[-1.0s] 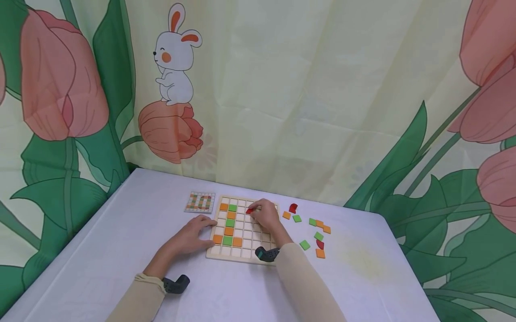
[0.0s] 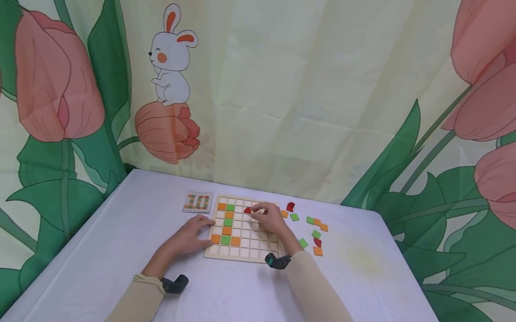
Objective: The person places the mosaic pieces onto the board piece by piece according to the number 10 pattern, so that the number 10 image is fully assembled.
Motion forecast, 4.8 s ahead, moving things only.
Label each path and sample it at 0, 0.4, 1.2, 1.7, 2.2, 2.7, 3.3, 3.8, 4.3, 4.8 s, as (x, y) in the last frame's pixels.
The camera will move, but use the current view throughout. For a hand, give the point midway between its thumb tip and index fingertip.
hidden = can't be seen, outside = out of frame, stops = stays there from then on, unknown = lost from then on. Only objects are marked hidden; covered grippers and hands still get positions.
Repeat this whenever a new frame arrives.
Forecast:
orange square tile: (285, 214) (285, 214) (285, 214) (284, 215) (283, 215) (279, 213) (266, 211) (257, 211) stops
right hand: (253, 213) (260, 215) (279, 214) (284, 214) (285, 215) (281, 213) (267, 211) (258, 212) stops

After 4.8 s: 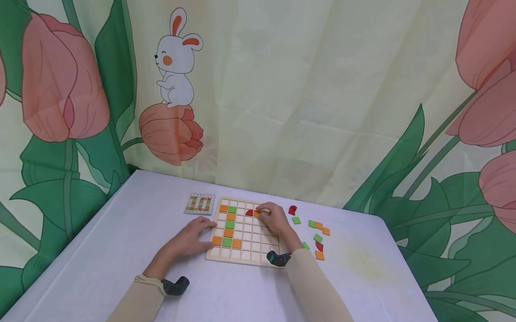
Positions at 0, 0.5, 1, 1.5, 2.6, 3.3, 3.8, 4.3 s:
right hand: (259, 213) (267, 214) (278, 215) (290, 215) (294, 213) (287, 214) (283, 216) (282, 215)

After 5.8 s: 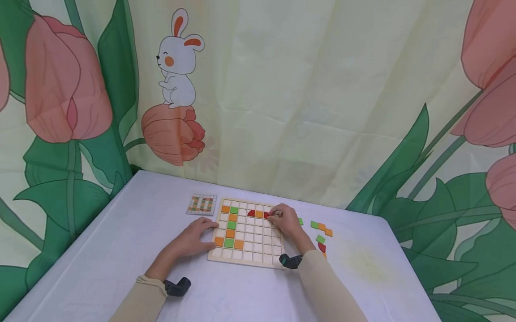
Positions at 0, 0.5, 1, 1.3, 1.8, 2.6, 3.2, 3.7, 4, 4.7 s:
red quarter-circle tile: hidden (292, 215) (291, 217) (291, 222) (289, 226) stops
green square tile: (301, 221) hidden hidden hidden hidden (300, 222) (292, 221) (278, 223) (272, 223) (268, 223)
right hand: (271, 217) (290, 215) (291, 220) (291, 224) (290, 226) (302, 224) (294, 221) (280, 223) (274, 224) (270, 224)

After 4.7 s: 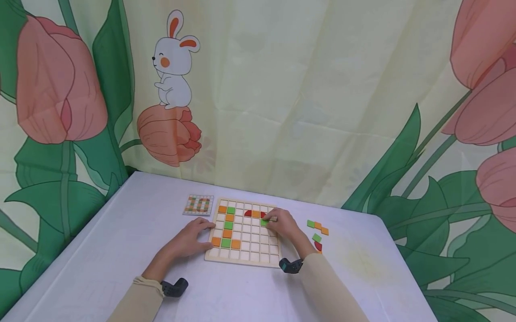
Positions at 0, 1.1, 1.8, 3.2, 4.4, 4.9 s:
green square tile: (302, 247) (302, 247) (302, 247) (302, 247) (285, 239) (272, 231)
right hand: (267, 224) (279, 228) (297, 237) (305, 249) (287, 241) (273, 233)

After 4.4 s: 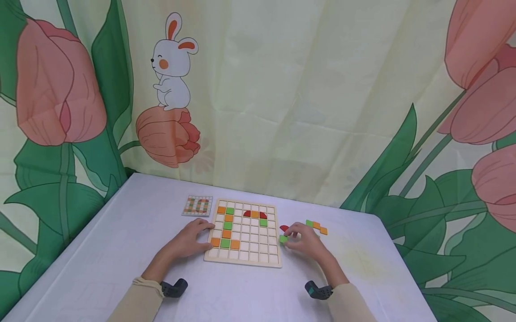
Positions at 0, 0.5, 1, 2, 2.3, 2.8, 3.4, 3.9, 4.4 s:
green square tile: (284, 239) (271, 231) (260, 226) (247, 221) stops
right hand: (286, 241) (272, 233) (262, 229) (249, 224) (249, 222) (248, 221) (254, 221) (265, 224) (281, 230)

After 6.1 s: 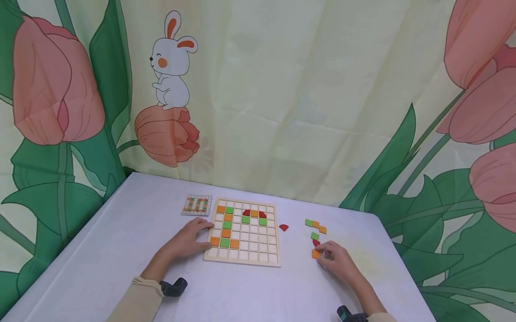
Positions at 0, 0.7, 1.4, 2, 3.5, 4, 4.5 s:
orange square tile: (316, 254) (308, 252) (293, 242) (275, 234) (263, 230) stops
right hand: (318, 256) (311, 254) (295, 244) (278, 236) (266, 229) (278, 228) (298, 228)

